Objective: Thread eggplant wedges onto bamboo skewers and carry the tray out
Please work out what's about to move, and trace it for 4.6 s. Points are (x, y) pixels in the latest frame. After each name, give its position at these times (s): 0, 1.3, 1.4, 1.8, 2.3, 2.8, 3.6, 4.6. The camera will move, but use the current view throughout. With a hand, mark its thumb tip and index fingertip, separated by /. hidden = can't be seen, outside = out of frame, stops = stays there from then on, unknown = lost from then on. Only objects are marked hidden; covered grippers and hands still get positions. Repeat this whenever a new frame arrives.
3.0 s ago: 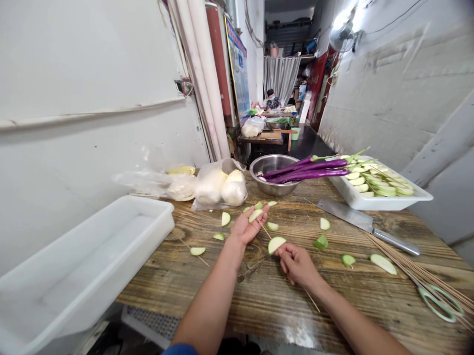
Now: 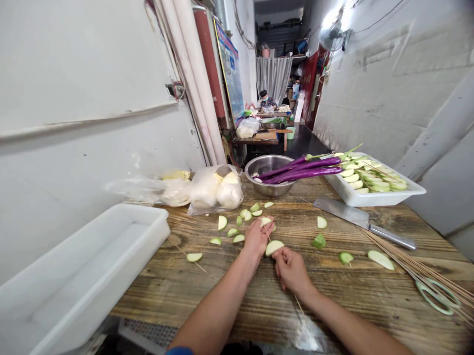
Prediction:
bamboo skewer with eggplant wedge: (275, 248) (281, 239) (282, 238) (330, 215) (331, 221) (330, 220) (278, 243) (278, 243)
pale eggplant wedge: (265, 222) (277, 229) (278, 228) (332, 205) (333, 214) (332, 214) (271, 235) (271, 235)
green-skinned eggplant wedge: (320, 240) (320, 240) (320, 240) (320, 240) (320, 240) (312, 235) (256, 213) (258, 214)
left hand: (262, 219)/(263, 218) (277, 225)/(279, 225) (275, 222)/(280, 224) (299, 241)/(301, 227) (318, 250)/(326, 239) (312, 247)/(315, 230) (253, 210)/(257, 208) (254, 212)/(258, 211)
right hand: (273, 252)/(273, 260) (280, 242)/(279, 250) (281, 241)/(280, 249) (330, 219)/(323, 220) (329, 221)/(320, 217) (331, 223)/(322, 222) (279, 248)/(279, 255) (279, 248)/(279, 255)

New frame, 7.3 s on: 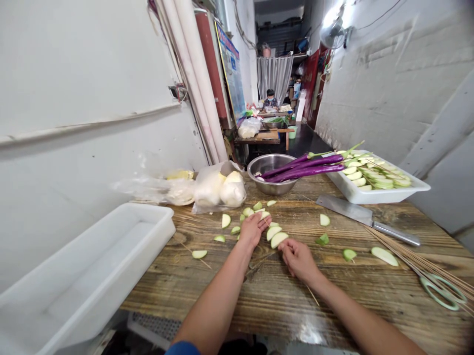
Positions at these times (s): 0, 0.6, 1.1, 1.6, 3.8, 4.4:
bamboo skewer with eggplant wedge: (279, 241) (279, 241) (279, 241) (280, 241) (296, 234) (324, 239)
pale eggplant wedge: (273, 233) (273, 234) (273, 233) (274, 233) (292, 221) (321, 223)
green-skinned eggplant wedge: (264, 215) (264, 216) (264, 216) (265, 217) (290, 210) (320, 207)
left hand: (261, 213)/(262, 213) (260, 213)/(261, 213) (261, 214)/(261, 214) (263, 214)/(262, 214) (327, 227)/(329, 221) (382, 257)/(386, 245)
right hand: (280, 244)/(280, 252) (280, 246)/(279, 253) (281, 245)/(280, 253) (282, 245)/(280, 253) (300, 245)/(291, 244) (331, 253)/(317, 253)

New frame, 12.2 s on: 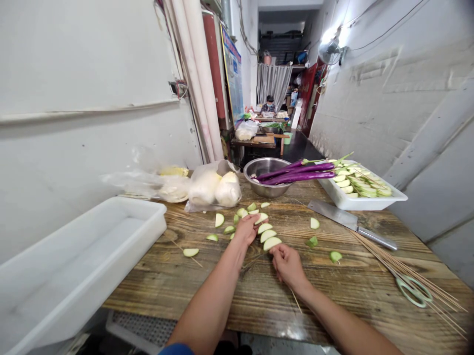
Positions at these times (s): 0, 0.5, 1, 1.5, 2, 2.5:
bamboo skewer with eggplant wedge: (272, 244) (272, 243) (274, 234) (280, 232) (272, 225) (410, 224)
pale eggplant wedge: (267, 236) (268, 235) (270, 225) (274, 222) (266, 218) (403, 212)
green-skinned eggplant wedge: (264, 228) (265, 227) (267, 218) (270, 215) (261, 212) (398, 202)
long pale eggplant wedge: (261, 218) (263, 220) (264, 210) (266, 208) (255, 207) (394, 193)
left hand: (262, 214)/(260, 215) (264, 217)/(262, 217) (252, 207)/(259, 208) (262, 213)/(264, 211) (254, 212)/(255, 210) (254, 214)/(256, 213)
right hand: (272, 248)/(271, 254) (272, 248)/(271, 254) (276, 238)/(273, 244) (285, 234)/(281, 239) (286, 238)/(283, 241) (424, 252)/(410, 248)

